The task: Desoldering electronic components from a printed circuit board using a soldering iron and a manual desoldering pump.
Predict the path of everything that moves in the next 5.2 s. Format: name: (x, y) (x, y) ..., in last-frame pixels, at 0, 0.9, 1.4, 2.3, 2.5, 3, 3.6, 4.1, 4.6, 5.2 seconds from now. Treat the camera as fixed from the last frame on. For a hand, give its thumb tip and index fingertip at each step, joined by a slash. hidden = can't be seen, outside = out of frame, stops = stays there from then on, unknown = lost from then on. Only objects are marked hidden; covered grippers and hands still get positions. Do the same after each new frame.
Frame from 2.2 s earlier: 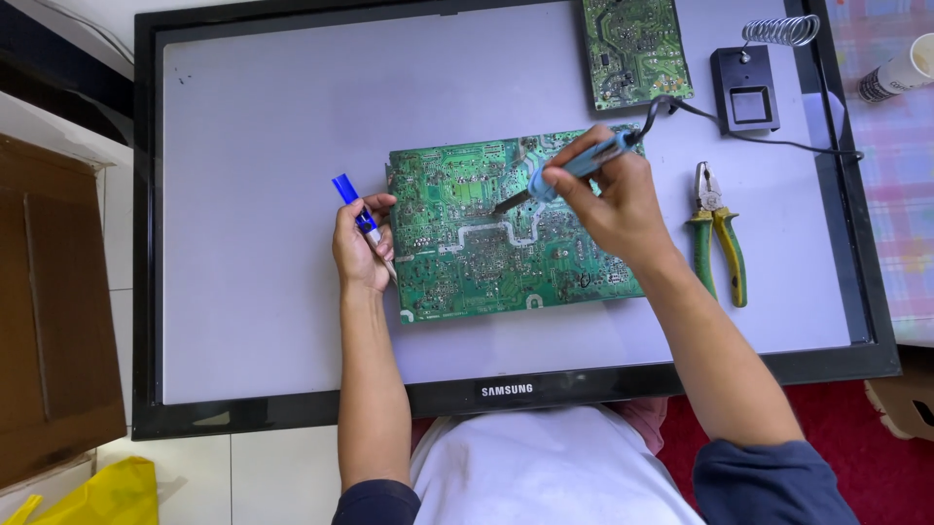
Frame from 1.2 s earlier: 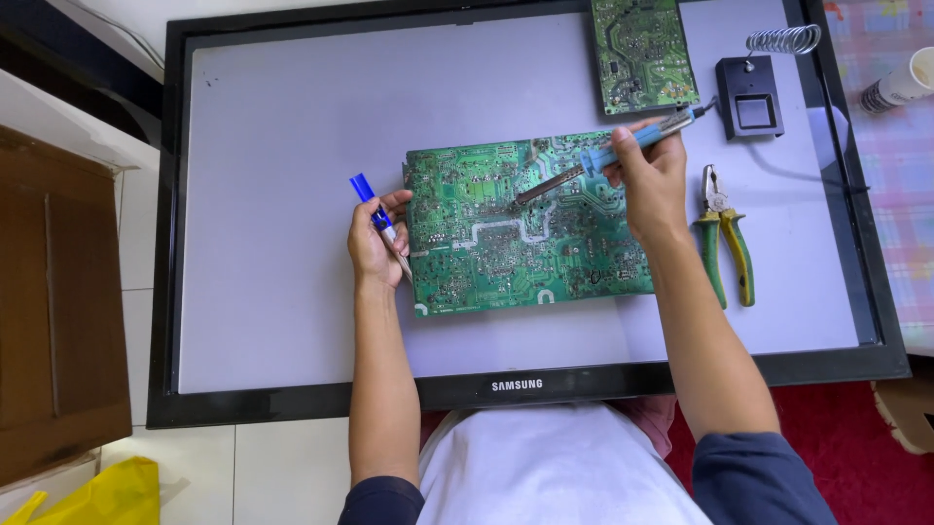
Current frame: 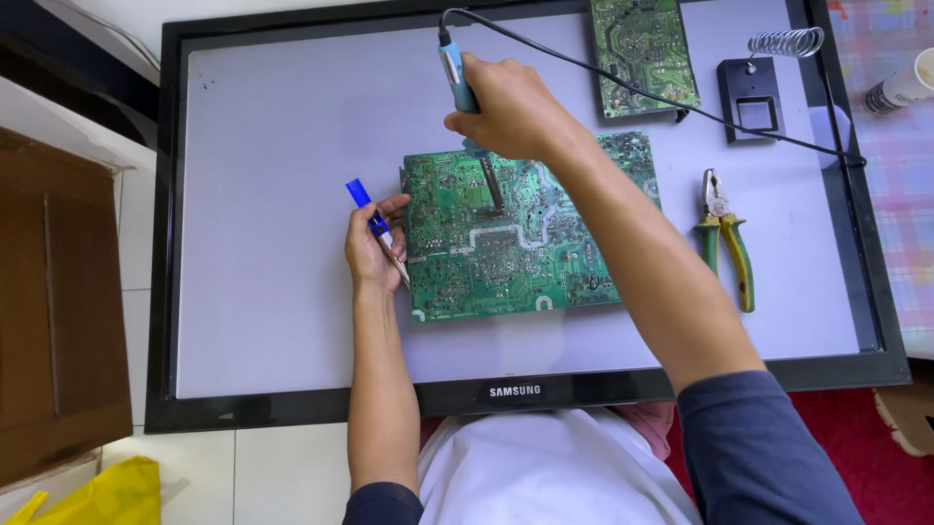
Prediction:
light blue soldering iron: (470, 114) (565, 119) (585, 142) (587, 152) (585, 155) (584, 159) (594, 168) (552, 180) (580, 172) (597, 177)
blue and silver desoldering pump: (379, 229) (380, 228) (379, 227) (381, 227) (380, 227) (379, 227) (380, 228) (378, 229) (379, 228) (361, 240)
left hand: (371, 205)/(405, 199) (373, 203)/(404, 200) (373, 204)/(405, 199) (372, 202)/(407, 195) (372, 203)/(407, 195) (372, 203)/(405, 195) (372, 204)/(405, 197) (370, 205)/(405, 196) (371, 204)/(405, 196) (347, 210)/(376, 198)
right hand: (451, 122)/(477, 99) (551, 97)/(562, 93) (585, 116)/(596, 117) (589, 129)/(599, 127) (586, 134)/(598, 131) (585, 141)/(600, 138) (595, 152)/(608, 151) (527, 186)/(538, 173) (579, 153)/(592, 155) (604, 153)/(614, 158)

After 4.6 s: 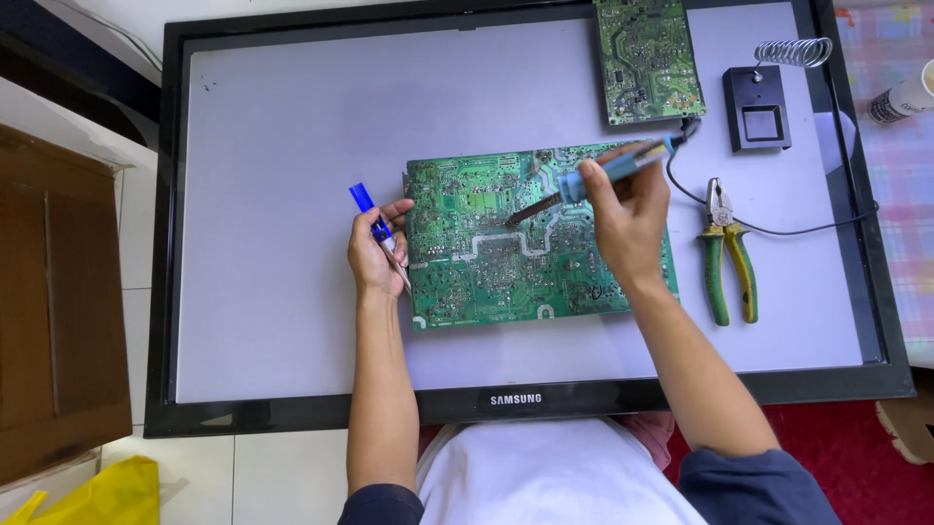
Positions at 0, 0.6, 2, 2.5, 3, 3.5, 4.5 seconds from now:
light blue soldering iron: (585, 181) (603, 185) (631, 187) (617, 190) (601, 187) (553, 171) (584, 171)
blue and silver desoldering pump: (381, 233) (363, 245) (482, 195) (442, 194) (337, 222) (361, 224) (371, 222)
left hand: (373, 209)/(408, 200) (348, 215)/(378, 203) (476, 178)/(499, 180) (449, 175)/(454, 175) (270, 226)/(342, 222) (319, 206)/(371, 229) (362, 208)/(386, 217)
right hand: (584, 161)/(598, 164) (610, 161)/(619, 166) (643, 165)/(650, 170) (629, 171)/(637, 174) (604, 172)/(620, 172) (534, 167)/(558, 165) (577, 152)/(592, 152)

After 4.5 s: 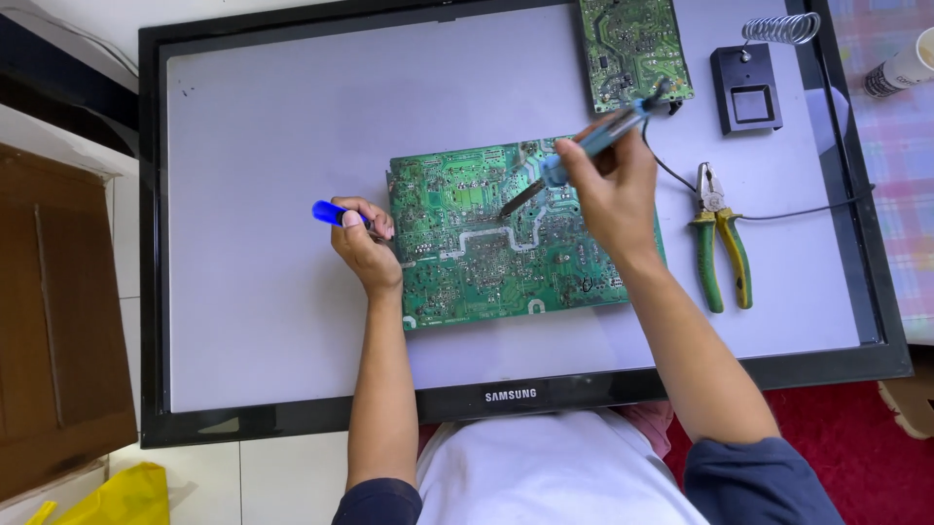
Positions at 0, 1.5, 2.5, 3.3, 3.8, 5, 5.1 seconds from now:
light blue soldering iron: (569, 162) (591, 199) (588, 153) (508, 110) (450, 147) (599, 189) (614, 190)
blue and silver desoldering pump: (356, 223) (355, 223) (356, 223) (357, 224) (358, 224) (437, 186) (451, 184)
left hand: (346, 210)/(371, 217) (348, 210)/(370, 218) (349, 212)/(372, 220) (352, 217)/(372, 223) (354, 216)/(372, 222) (423, 167)/(454, 181) (443, 165)/(469, 181)
right hand: (561, 143)/(577, 142) (588, 191)/(598, 183) (592, 137)/(605, 129) (487, 91)/(520, 88) (431, 161)/(449, 128) (607, 174)/(621, 172) (625, 173)/(638, 174)

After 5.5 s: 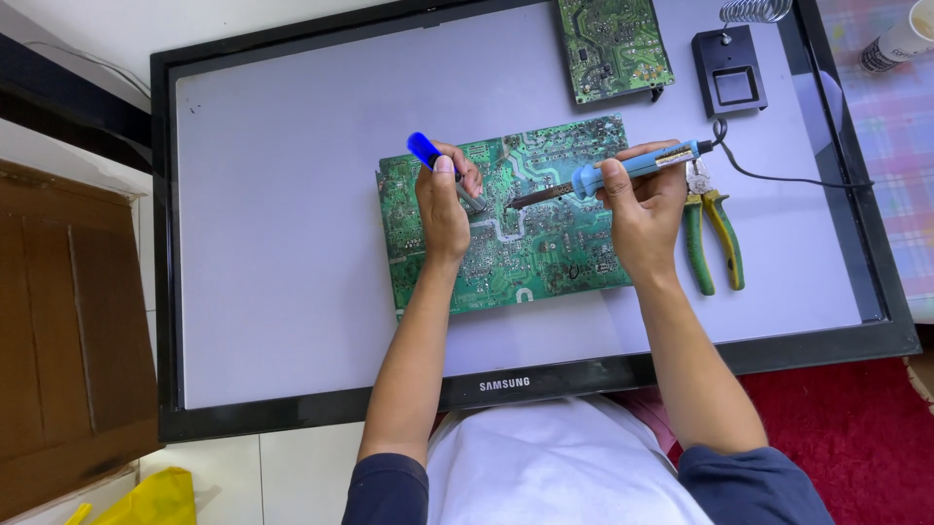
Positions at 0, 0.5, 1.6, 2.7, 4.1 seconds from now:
light blue soldering iron: (598, 176) (596, 161) (523, 163) (570, 159) (550, 155)
blue and silver desoldering pump: (448, 172) (398, 175) (393, 201) (377, 231) (375, 237)
left hand: (444, 157)/(467, 170) (414, 149)/(417, 152) (395, 192)/(413, 208) (359, 217)/(394, 226) (363, 228)/(396, 239)
right hand: (608, 159)/(624, 158) (606, 141)/(619, 141) (507, 169)/(519, 157) (573, 138)/(584, 142) (564, 153)/(564, 146)

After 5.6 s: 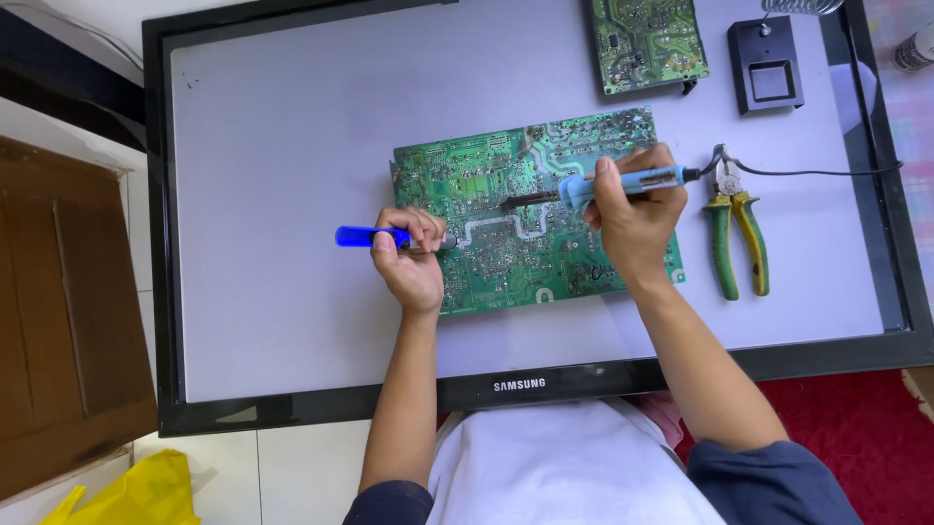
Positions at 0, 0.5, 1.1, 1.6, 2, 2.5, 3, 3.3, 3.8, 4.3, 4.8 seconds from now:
light blue soldering iron: (590, 191) (583, 185) (596, 192) (593, 221) (580, 241) (582, 256) (578, 270) (576, 265) (601, 230) (594, 135) (587, 130)
right hand: (601, 160)/(615, 180) (589, 160)/(607, 174) (613, 164)/(625, 187) (588, 217)/(610, 218) (578, 256)/(588, 256) (587, 271)/(595, 277) (580, 288)/(584, 289) (583, 285)/(581, 295) (607, 232)/(617, 232) (607, 84)/(618, 107) (596, 93)/(616, 101)

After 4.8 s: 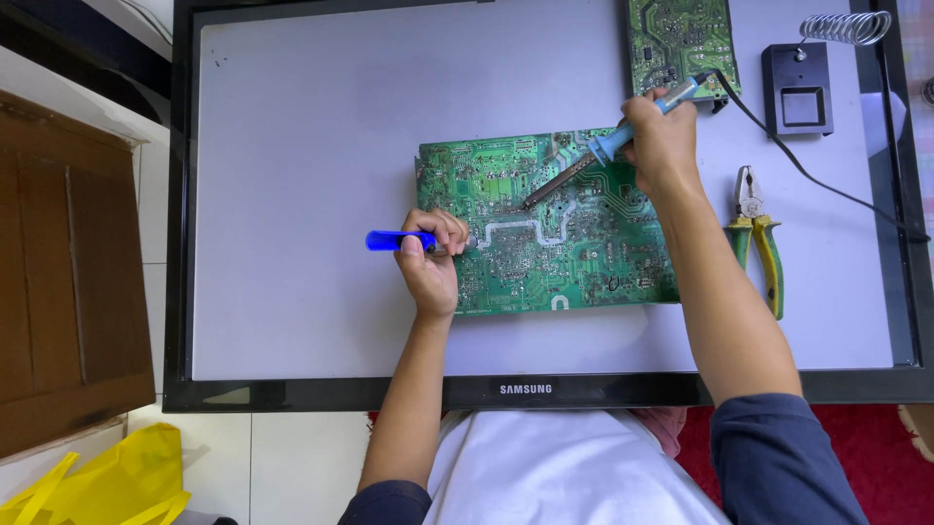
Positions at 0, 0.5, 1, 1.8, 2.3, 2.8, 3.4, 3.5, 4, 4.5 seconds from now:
light blue soldering iron: (616, 141) (603, 132) (623, 157) (678, 172) (637, 175) (609, 169) (539, 182) (527, 199) (580, 167) (574, 166)
blue and silver desoldering pump: (422, 242) (422, 241) (435, 202) (512, 167) (440, 211) (446, 217) (435, 230) (421, 228) (382, 228) (382, 227)
left hand: (414, 234)/(443, 244) (416, 235)/(443, 244) (421, 183)/(455, 204) (551, 163)/(538, 167) (407, 201)/(455, 219) (443, 210)/(459, 237) (437, 220)/(457, 241) (419, 215)/(444, 236) (339, 213)/(375, 227) (340, 210)/(375, 225)
right hand: (629, 106)/(649, 115) (622, 100)/(645, 102) (635, 116)/(651, 140) (714, 127)/(715, 159) (667, 130)/(670, 161) (615, 121)/(636, 152) (516, 159)/(542, 177) (511, 185)/(516, 199) (583, 117)/(608, 160) (569, 118)/(603, 155)

